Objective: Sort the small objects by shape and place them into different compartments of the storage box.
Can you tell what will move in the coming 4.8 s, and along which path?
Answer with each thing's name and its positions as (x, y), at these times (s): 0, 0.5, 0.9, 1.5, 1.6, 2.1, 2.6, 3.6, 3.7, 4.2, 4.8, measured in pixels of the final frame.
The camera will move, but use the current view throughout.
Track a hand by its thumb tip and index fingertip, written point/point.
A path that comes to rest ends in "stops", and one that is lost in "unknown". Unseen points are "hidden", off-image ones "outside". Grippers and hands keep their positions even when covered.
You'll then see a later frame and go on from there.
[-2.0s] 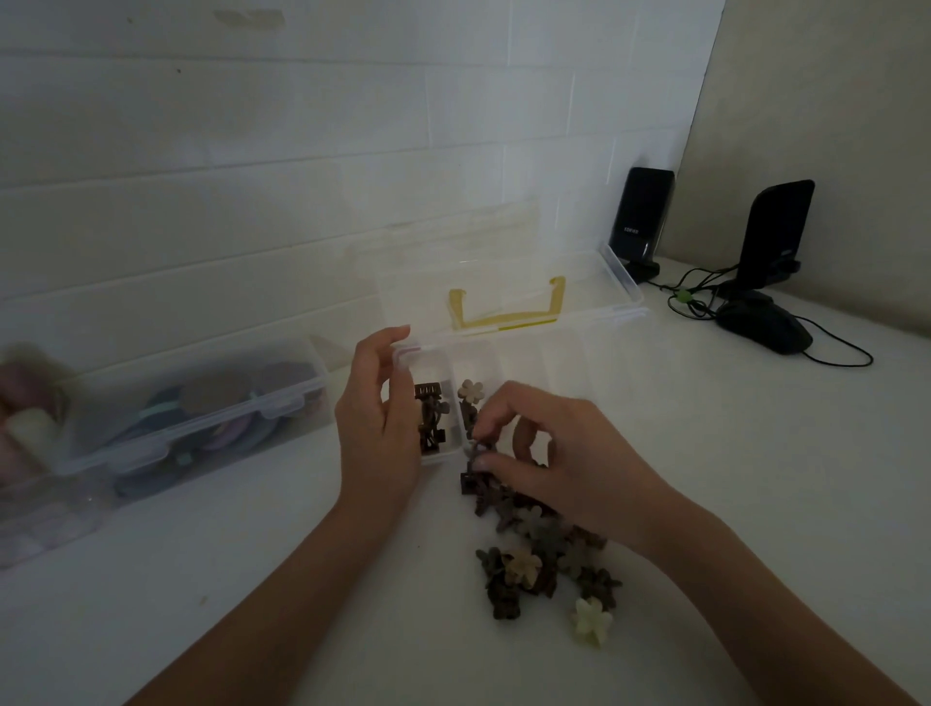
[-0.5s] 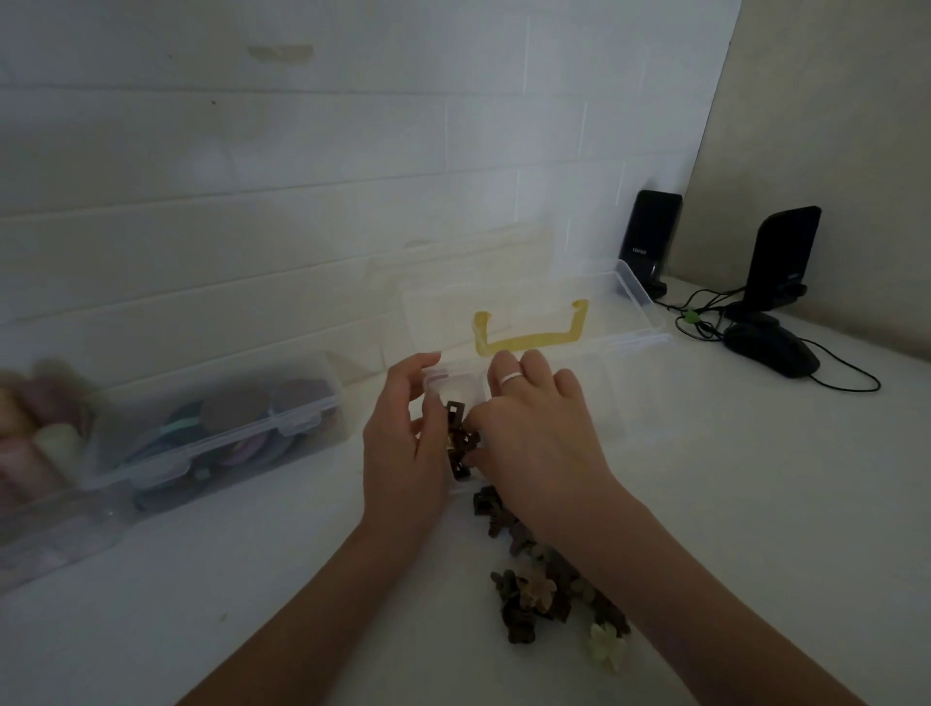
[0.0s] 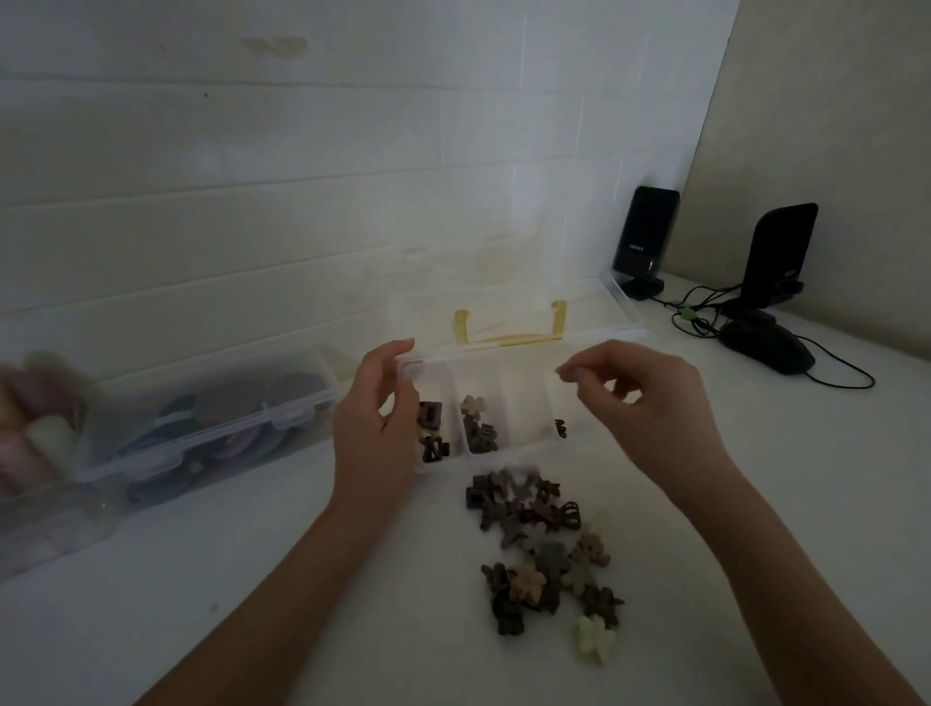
clear compartment box with yellow handle: (521, 383) (516, 383) (519, 383) (522, 381) (522, 378) (517, 372) (516, 375) (524, 375) (524, 376) (517, 374) (507, 367)
small brown claw clip: hidden hidden hidden (474, 520) (490, 473) (578, 379) (565, 390) hidden hidden (517, 438) (497, 439)
left hand: (404, 371)/(416, 343) (404, 369)/(410, 343) (403, 369)/(412, 343) (403, 371)/(415, 343) (399, 373)/(411, 342) (389, 369)/(400, 337) (391, 371)/(404, 341) (395, 369)/(408, 340) (395, 369)/(407, 340) (392, 367)/(404, 336) (403, 367)/(398, 326)
right hand: (573, 376)/(554, 374) (505, 498)/(502, 488) (482, 528)/(471, 530) (455, 515)/(444, 507) (483, 464)/(468, 461) (572, 385)/(578, 379) (558, 384)/(563, 376) (525, 439)/(494, 425) (532, 432)/(500, 423) (513, 426)/(525, 416) (489, 475)/(494, 468)

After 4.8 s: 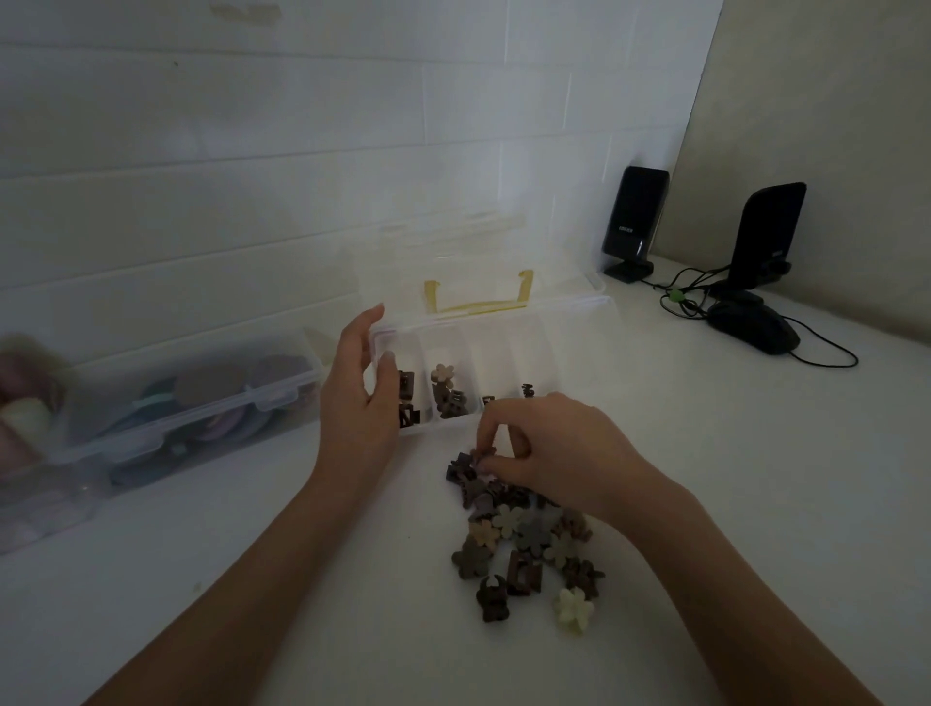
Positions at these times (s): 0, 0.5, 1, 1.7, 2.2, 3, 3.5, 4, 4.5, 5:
clear compartment box with yellow handle: (492, 346) (491, 352) (490, 353) (490, 353) (512, 355) (504, 361) (514, 364) (517, 366) (514, 364) (494, 351)
small mauve-brown hair clip: (482, 457) (557, 354) hidden hidden hidden hidden hidden hidden hidden hidden
dark square hair clip: (458, 469) (458, 469) (458, 469) (448, 475) (419, 389) (370, 387) stops
brown claw hair clip: hidden (467, 493) (467, 493) (467, 493) (467, 493) (447, 486) (460, 400) (474, 373) (535, 348) (564, 338)
left hand: (386, 347)/(382, 306) (366, 350)/(375, 308) (363, 340)/(373, 307) (365, 339)/(377, 307) (392, 349)/(407, 319) (377, 349)/(396, 322) (399, 351)/(408, 324) (400, 355)/(411, 327) (387, 348)/(400, 316) (362, 344)/(373, 307)
right hand: (474, 453)/(479, 446) (564, 349)/(554, 341) (486, 423)/(465, 426) (450, 454)/(436, 444) (446, 388)/(435, 379) (431, 482)/(435, 465) (462, 403)/(460, 392) (487, 383)/(492, 373) (526, 352)/(539, 351) (564, 336)/(579, 333)

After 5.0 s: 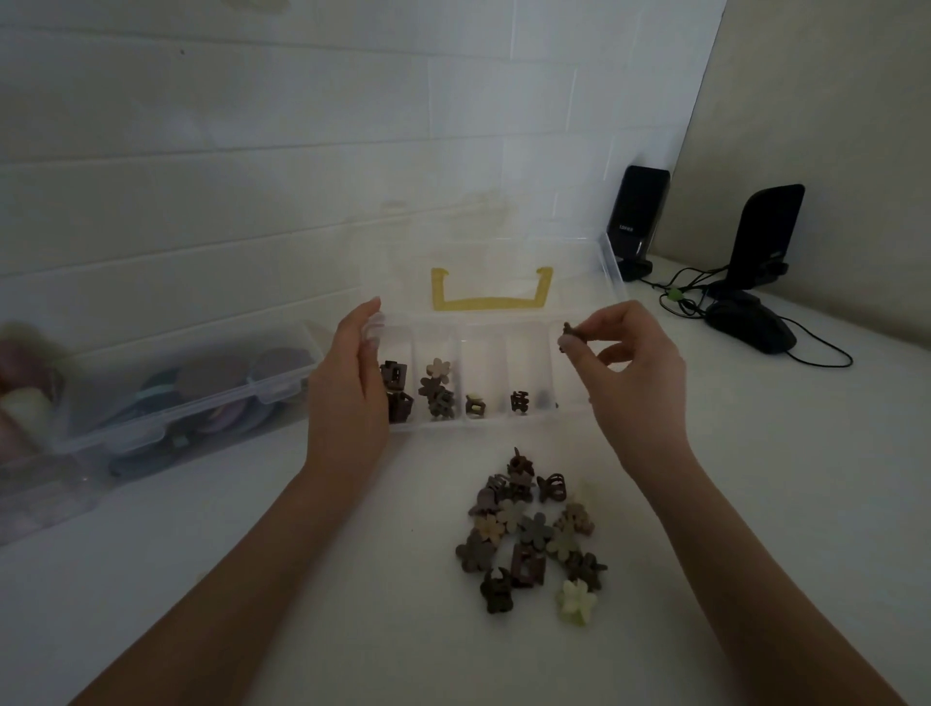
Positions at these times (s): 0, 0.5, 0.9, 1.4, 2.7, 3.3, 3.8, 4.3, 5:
clear compartment box with yellow handle: (498, 346) (475, 346) (475, 344) (473, 348) (476, 347) (475, 347) (480, 351) (489, 354) (490, 354)
brown claw hair clip: (569, 333) (538, 381) stops
dark star hair clip: (519, 463) (519, 463) (518, 466) (549, 346) hidden hidden hidden hidden hidden
dark looped hair clip: (551, 488) (551, 488) (551, 488) (551, 488) (551, 488) (553, 394) (538, 367) (518, 371) (510, 393)
left hand: (366, 337)/(378, 301) (340, 334)/(353, 298) (345, 330)/(359, 309) (366, 334)/(363, 325) (355, 327)/(366, 315) (359, 331)/(366, 320) (358, 353)/(371, 324) (367, 338)/(377, 323) (369, 338)/(378, 322)
right hand: (568, 332)/(583, 329) (532, 360)/(535, 355) (501, 455)/(500, 445) (552, 356)/(540, 344) (518, 462)/(521, 456) (531, 400)/(549, 394) (535, 375)/(520, 355) (519, 375)/(517, 373) (530, 394)/(500, 384)

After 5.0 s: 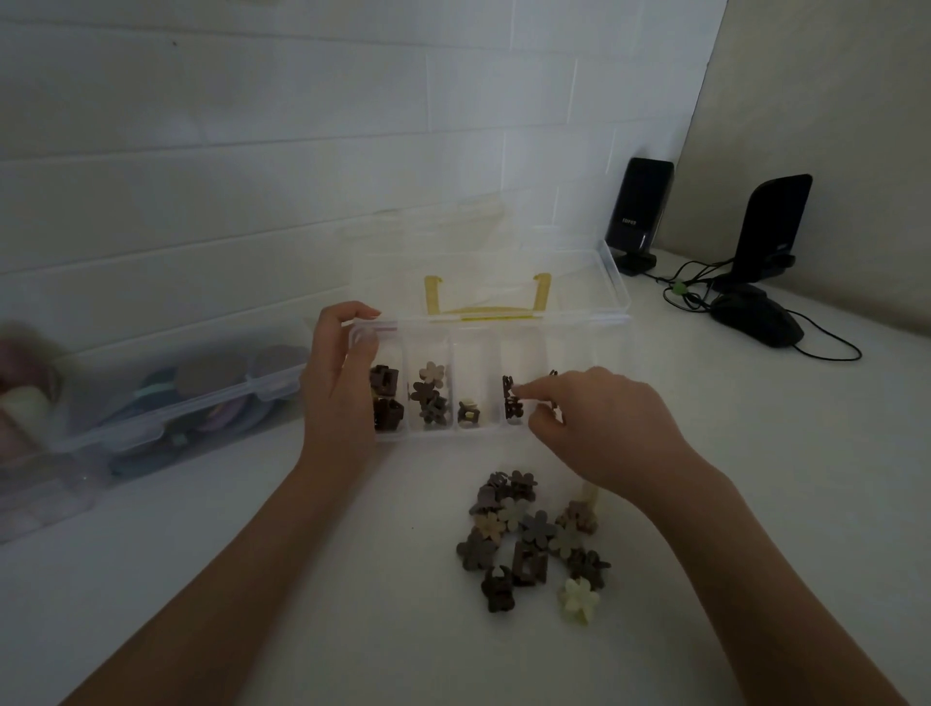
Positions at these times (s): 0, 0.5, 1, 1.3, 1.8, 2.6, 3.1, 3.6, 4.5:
clear compartment box with yellow handle: (490, 349) (490, 349) (493, 350) (517, 356) (512, 356) (502, 353) (470, 345) stops
dark looped hair clip: (511, 389) (483, 387) stops
small grey-brown flower clip: (522, 483) (517, 482) (486, 438) (458, 387) (454, 397) hidden hidden hidden hidden
grey-brown star hair clip: (499, 482) (499, 482) (499, 482) (499, 482) (499, 482) (553, 346) (593, 330) hidden hidden
small mauve hair clip: (487, 498) (487, 498) (487, 498) (487, 498) (487, 498) (487, 498) (487, 498) (487, 498) (470, 442)
left hand: (367, 335)/(377, 317) (369, 339)/(375, 318) (369, 352)/(383, 320) (397, 354)/(406, 334) (389, 342)/(404, 325) (359, 334)/(384, 314) (328, 325)/(349, 307) (323, 327)/(345, 308) (332, 332)/(351, 313)
right hand: (531, 389)/(500, 380) (501, 458)/(474, 447) (465, 447)/(475, 425) (471, 391)/(467, 379) (478, 448)/(454, 427) (555, 336)/(569, 339) (583, 336)/(588, 318) (556, 372)/(552, 358) (464, 435)/(466, 428)

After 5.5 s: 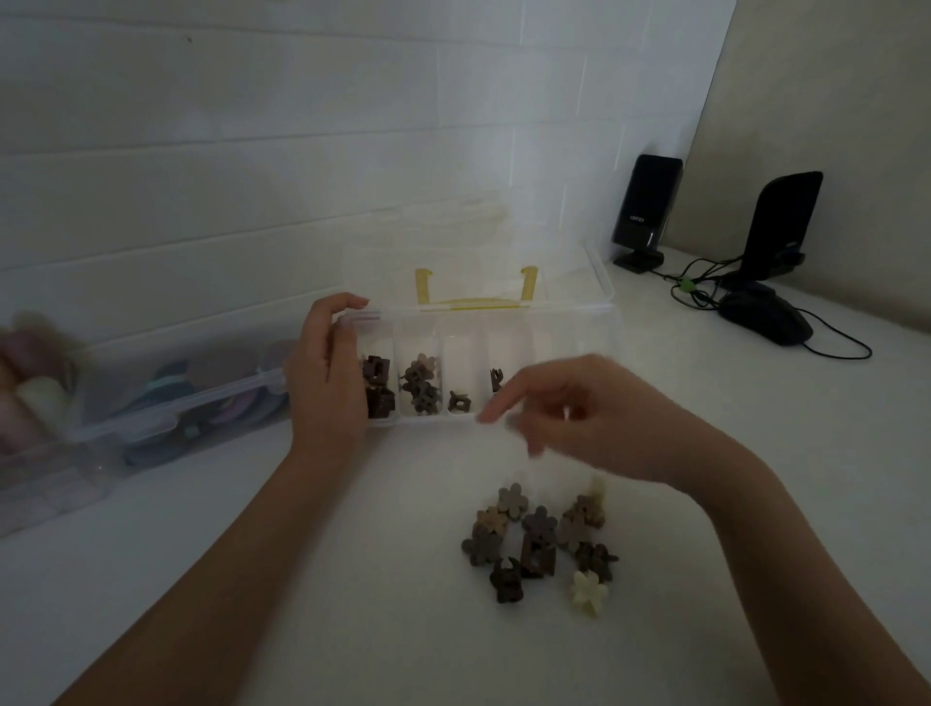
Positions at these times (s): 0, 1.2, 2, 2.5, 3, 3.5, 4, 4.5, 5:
clear compartment box with yellow handle: (480, 339) (480, 339) (497, 342) (553, 356) (543, 355) stops
grey-beige flower clip: (512, 501) (501, 407) (492, 364) (479, 367) (468, 363) (468, 363) hidden hidden hidden
tan flower clip: (492, 520) (492, 520) (492, 520) (492, 520) (492, 520) (464, 464) (469, 367) (471, 376) (471, 376)
grey-brown flower clip: (482, 546) (482, 546) (482, 546) (482, 546) (482, 546) (482, 546) (482, 546) (482, 546) (448, 459)
left hand: (342, 328)/(363, 310) (344, 328)/(365, 308) (357, 338)/(383, 310) (408, 342)/(436, 321) (395, 336)/(424, 309) stops
right hand: (509, 419)/(480, 421) (497, 387)/(505, 391) (507, 356)/(513, 362) (484, 369)/(490, 370) (469, 515)/(454, 484) (452, 470)/(463, 457) (478, 376)/(463, 359) (478, 409)/(454, 409) (426, 476)/(442, 454)

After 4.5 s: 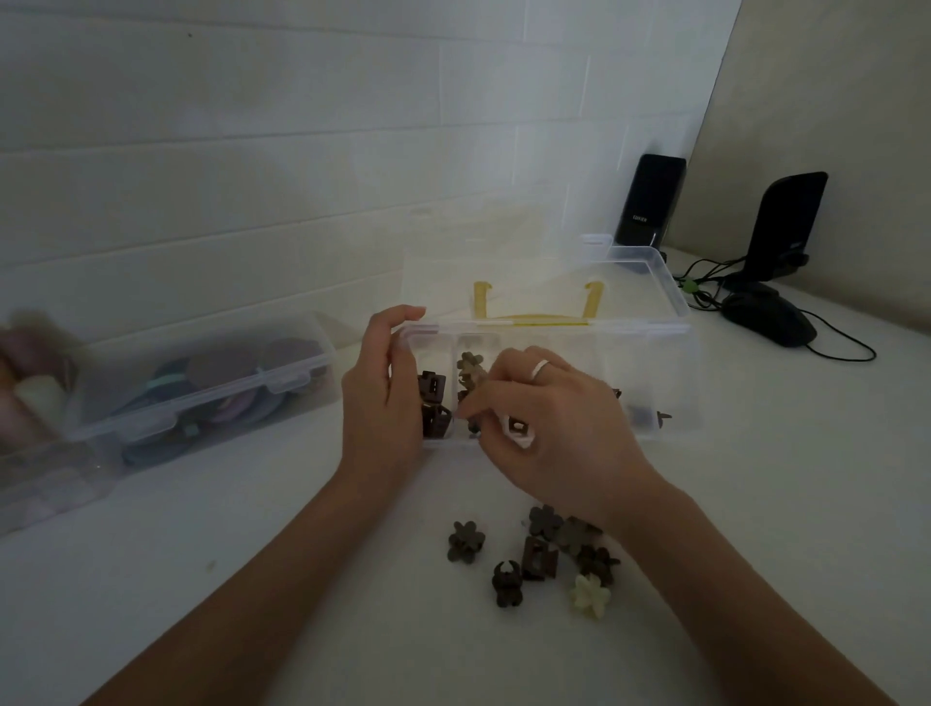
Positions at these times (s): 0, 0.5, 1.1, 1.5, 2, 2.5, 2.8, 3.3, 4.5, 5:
grey-brown flower clip: (465, 542) (449, 461) (470, 403) (473, 402) hidden hidden hidden hidden hidden hidden
dark brown flower clip: (508, 584) (508, 584) (508, 584) (506, 579) (476, 391) (471, 369) (468, 369) (469, 368) (469, 368) hidden
brown square hair clip: (540, 559) (540, 559) (540, 559) (540, 559) (540, 559) (540, 559) (540, 559) (540, 559) (460, 498) (424, 345)
right hand: (479, 411)/(455, 410) (427, 478)/(443, 455) (480, 402)/(468, 401) (494, 625)/(475, 565) (480, 409)/(467, 372) (484, 374)/(489, 347) (481, 374)/(481, 361) (515, 593)/(516, 504) (455, 505)/(430, 476) (423, 358)/(426, 343)

